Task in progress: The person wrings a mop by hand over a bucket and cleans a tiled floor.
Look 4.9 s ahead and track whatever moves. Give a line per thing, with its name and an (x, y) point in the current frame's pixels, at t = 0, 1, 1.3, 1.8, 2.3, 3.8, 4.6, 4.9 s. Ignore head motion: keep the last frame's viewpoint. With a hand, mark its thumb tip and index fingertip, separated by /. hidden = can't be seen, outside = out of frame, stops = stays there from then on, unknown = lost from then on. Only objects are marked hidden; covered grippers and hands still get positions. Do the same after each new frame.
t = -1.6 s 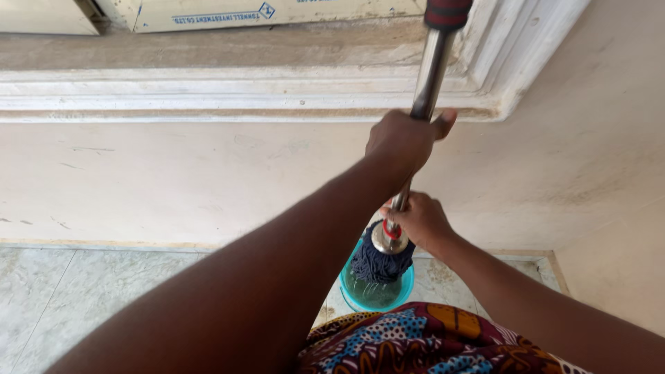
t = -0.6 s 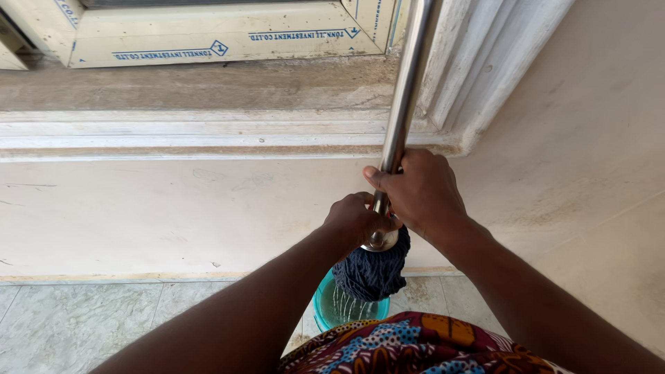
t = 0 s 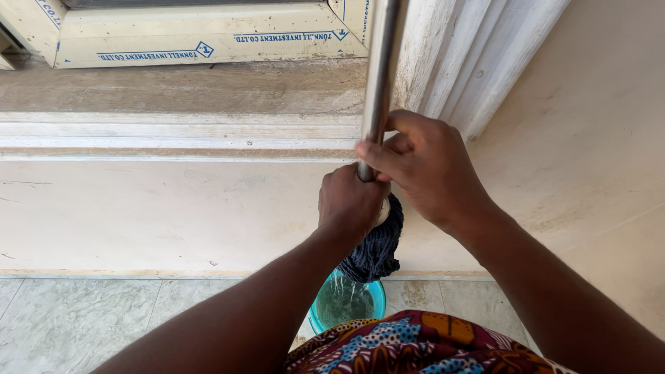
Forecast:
mop with steel handle and navy strings: (371, 140) (377, 154) (372, 163) (384, 166) (380, 167) (388, 177) (357, 185) (330, 189)
left hand: (387, 180)/(378, 195) (402, 171)/(393, 166) (401, 182)/(397, 180) (407, 186)/(397, 198) (406, 191)/(400, 192) (378, 204)/(391, 181) (363, 169)/(360, 168) (346, 174)/(337, 177)
right hand: (366, 151)/(373, 146) (381, 170)/(344, 186) (375, 180)/(347, 203) (371, 175)/(347, 191) (366, 171)/(343, 183) (337, 180)/(330, 185) (341, 184)/(336, 189) (338, 191)/(331, 195)

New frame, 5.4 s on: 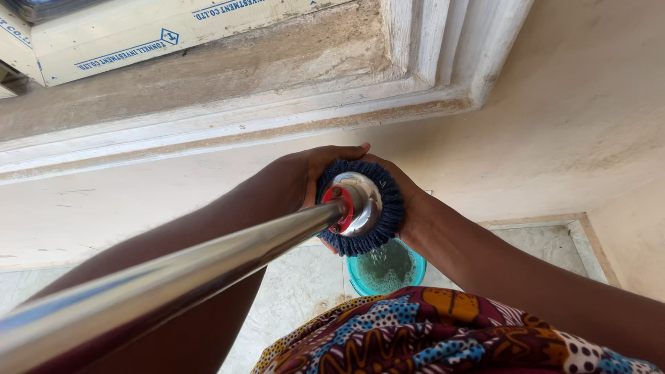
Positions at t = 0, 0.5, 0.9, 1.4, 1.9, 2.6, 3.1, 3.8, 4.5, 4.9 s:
mop with steel handle and navy strings: (317, 219) (314, 235) (322, 242) (343, 226) (343, 261) (339, 299) (344, 304) (353, 295) (365, 217) (371, 233)
left hand: (339, 185)/(359, 152) (341, 186)/(362, 189) (352, 193)/(366, 199) (374, 188)/(379, 199) (386, 203)/(380, 214) (384, 233)/(362, 227) (384, 236)/(352, 217) (386, 193)/(376, 215) (357, 145)/(378, 181) (381, 160)/(398, 188)
right hand: (341, 173)/(332, 174) (340, 174)/(329, 176) (349, 177)/(336, 180) (394, 194)/(371, 194) (386, 179)/(371, 184) (356, 175)/(369, 175) (355, 170)/(362, 170) (354, 147)/(355, 146) (357, 186)/(345, 189) (388, 186)/(375, 187)

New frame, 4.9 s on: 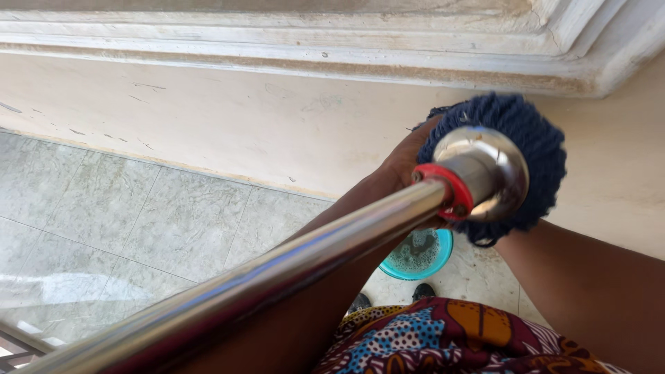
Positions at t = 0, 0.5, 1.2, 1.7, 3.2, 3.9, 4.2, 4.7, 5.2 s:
mop with steel handle and navy strings: (421, 199) (412, 260) (406, 258) (413, 261) (389, 262) (434, 208) (428, 243) (410, 260) (409, 268)
left hand: (463, 125)/(465, 162) (491, 175)/(483, 194) (483, 208)/(429, 177) (487, 212)/(436, 184) (457, 172)/(438, 178) (466, 118)/(474, 126) (479, 147)/(491, 171) (506, 199)/(478, 197) (494, 214)/(451, 190)
right hand: (455, 157)/(440, 154) (446, 126)/(439, 129) (426, 128)/(431, 112) (433, 128)/(438, 121) (427, 97)/(418, 106) (473, 149)/(451, 153) (480, 133)/(460, 140) (432, 135)/(429, 141) (434, 134)/(445, 124)

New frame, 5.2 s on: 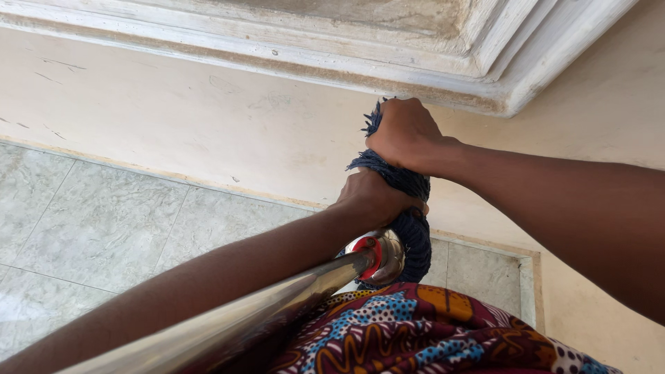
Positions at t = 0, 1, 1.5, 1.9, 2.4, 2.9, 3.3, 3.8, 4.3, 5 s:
mop with steel handle and navy strings: (351, 265) (330, 261) (318, 231) (279, 218) (237, 231) (204, 242) (184, 236) (158, 235) (112, 174) (147, 144)
left hand: (426, 213)/(391, 192) (392, 201)/(338, 171) (337, 170)/(350, 182) (295, 167)/(310, 188) (259, 181)/(282, 194) (229, 190)/(253, 200) (213, 192)/(237, 199) (180, 199)/(206, 200) (114, 174)/(137, 163) (160, 134)/(174, 150)
right hand: (377, 139)/(387, 130) (368, 128)/(393, 119) (362, 161)/(353, 178) (296, 200)/(277, 176) (230, 248)/(222, 211) (194, 259)/(182, 225) (173, 253)/(155, 215) (152, 255)/(135, 221) (117, 212)/(112, 175) (189, 220)/(187, 200)

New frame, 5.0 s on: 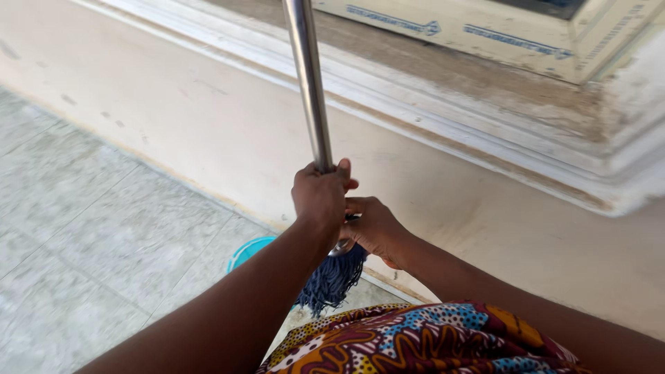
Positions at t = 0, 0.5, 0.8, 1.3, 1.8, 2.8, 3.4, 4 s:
mop with steel handle and navy strings: (324, 164) (481, 210) (585, 278) (596, 339) (644, 371) outside outside outside
left hand: (347, 159)/(346, 175) (458, 268)/(452, 273) (540, 327)/(535, 325) outside outside outside outside/(489, 368) outside
right hand: (332, 236)/(326, 219) (494, 237)/(490, 193) (579, 310)/(571, 316) outside/(623, 367) outside outside outside outside

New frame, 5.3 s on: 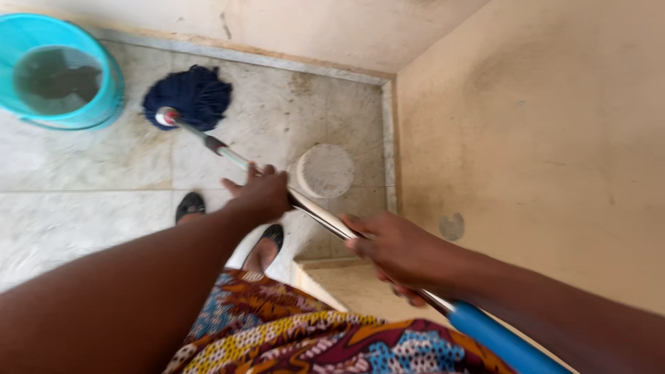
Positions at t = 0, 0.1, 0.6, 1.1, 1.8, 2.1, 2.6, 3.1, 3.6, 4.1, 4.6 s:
mop with steel handle and navy strings: (299, 201) (291, 196) (293, 216) (265, 194) (299, 233) (288, 204) (274, 219) (266, 175) (199, 151) (256, 200) (173, 183)
left hand: (299, 207)/(284, 186) (281, 192)/(270, 171) (289, 226)/(280, 191) (256, 191)/(254, 163) (302, 233)/(294, 217) (280, 205)/(273, 188) (272, 231)/(267, 214) (267, 185)/(259, 179) (193, 158)/(189, 142) (288, 256)/(284, 237) (186, 195)/(184, 180)
right hand: (349, 250)/(341, 227) (328, 211)/(338, 232) (368, 274)/(356, 257) (325, 244)/(314, 230) (377, 297)/(364, 278) (342, 250)/(336, 233) (351, 305)/(344, 256) (347, 253)/(321, 208) (227, 192)/(241, 166) (361, 338)/(346, 304) (142, 263)/(184, 236)

